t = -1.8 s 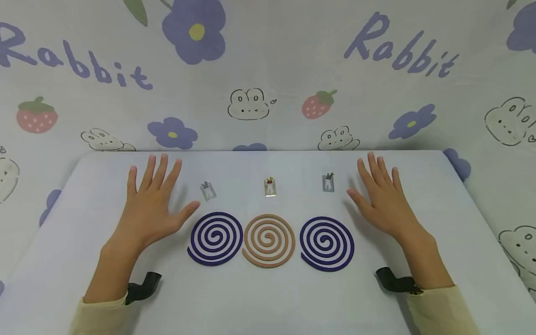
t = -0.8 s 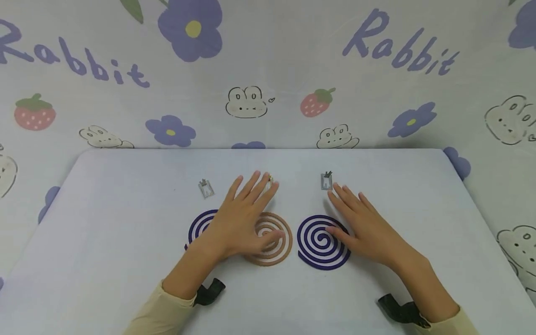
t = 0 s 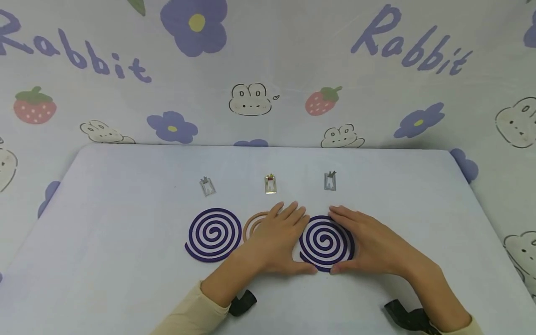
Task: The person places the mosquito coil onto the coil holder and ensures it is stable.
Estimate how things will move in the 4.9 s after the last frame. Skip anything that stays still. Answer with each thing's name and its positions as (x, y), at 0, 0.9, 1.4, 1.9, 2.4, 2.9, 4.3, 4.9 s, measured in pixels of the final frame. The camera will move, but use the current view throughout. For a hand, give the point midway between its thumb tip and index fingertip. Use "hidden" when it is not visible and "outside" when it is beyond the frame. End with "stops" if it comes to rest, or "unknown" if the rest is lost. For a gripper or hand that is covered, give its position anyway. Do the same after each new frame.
purple mosquito coil: (327, 242) (327, 226) (332, 195) (335, 173) (339, 170) (339, 169) (333, 175) (333, 175)
left hand: (313, 234) (315, 221) (320, 194) (324, 173) (328, 170) (327, 159) stops
right hand: (327, 234) (329, 221) (334, 188) (341, 164) (344, 161) (344, 157) (337, 162) (337, 162)

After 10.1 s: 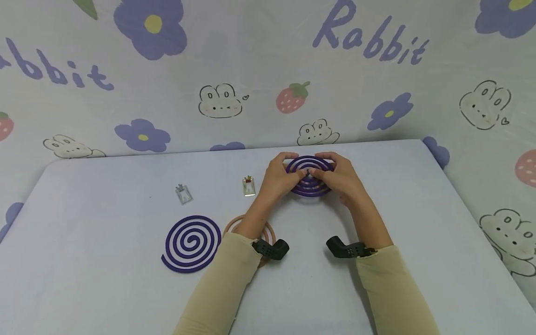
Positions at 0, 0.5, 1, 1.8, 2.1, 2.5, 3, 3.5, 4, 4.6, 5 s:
tan mosquito coil: (249, 240) (249, 240) (249, 240) (249, 240) (249, 240) (249, 240) (249, 242) (249, 239) (250, 237) (254, 211) (253, 182)
left hand: (303, 164) (303, 163) (299, 162) (271, 182) (252, 199) (250, 225) (245, 235) (246, 233) (248, 232) (251, 209) (253, 187)
right hand: (314, 163) (315, 163) (319, 156) (284, 166) (271, 193) (260, 217) (261, 233) (260, 233) (259, 231) (261, 206) (260, 183)

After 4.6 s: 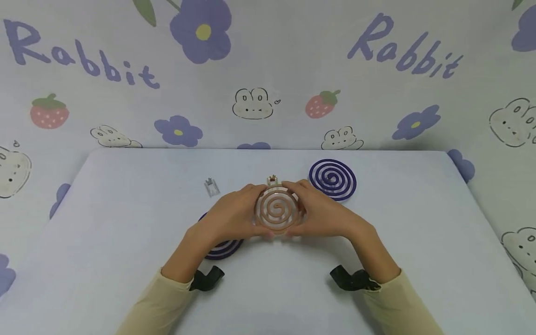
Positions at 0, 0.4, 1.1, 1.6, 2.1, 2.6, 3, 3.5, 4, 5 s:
tan mosquito coil: (277, 208) (278, 181) (278, 172) (277, 169) (279, 171) (276, 174) (275, 174) (274, 176) (275, 175) (271, 178)
left hand: (275, 206) (279, 186) (276, 175) (277, 172) (271, 164) (273, 167) (271, 166) (272, 167) (273, 166) (270, 169)
right hand: (285, 205) (286, 182) (284, 166) (290, 161) (291, 157) (286, 162) (285, 161) (285, 163) (285, 162) (280, 165)

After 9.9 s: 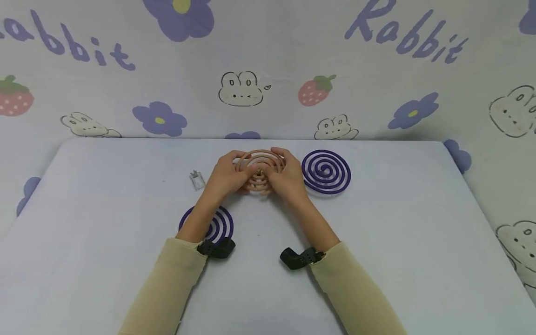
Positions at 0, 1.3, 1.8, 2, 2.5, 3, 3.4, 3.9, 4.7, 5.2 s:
left hand: (260, 161) (260, 161) (253, 154) (249, 154) (230, 167) (218, 191) (209, 220) (204, 229) stops
right hand: (271, 158) (272, 158) (271, 156) (268, 158) (253, 160) (227, 192) (219, 218) stops

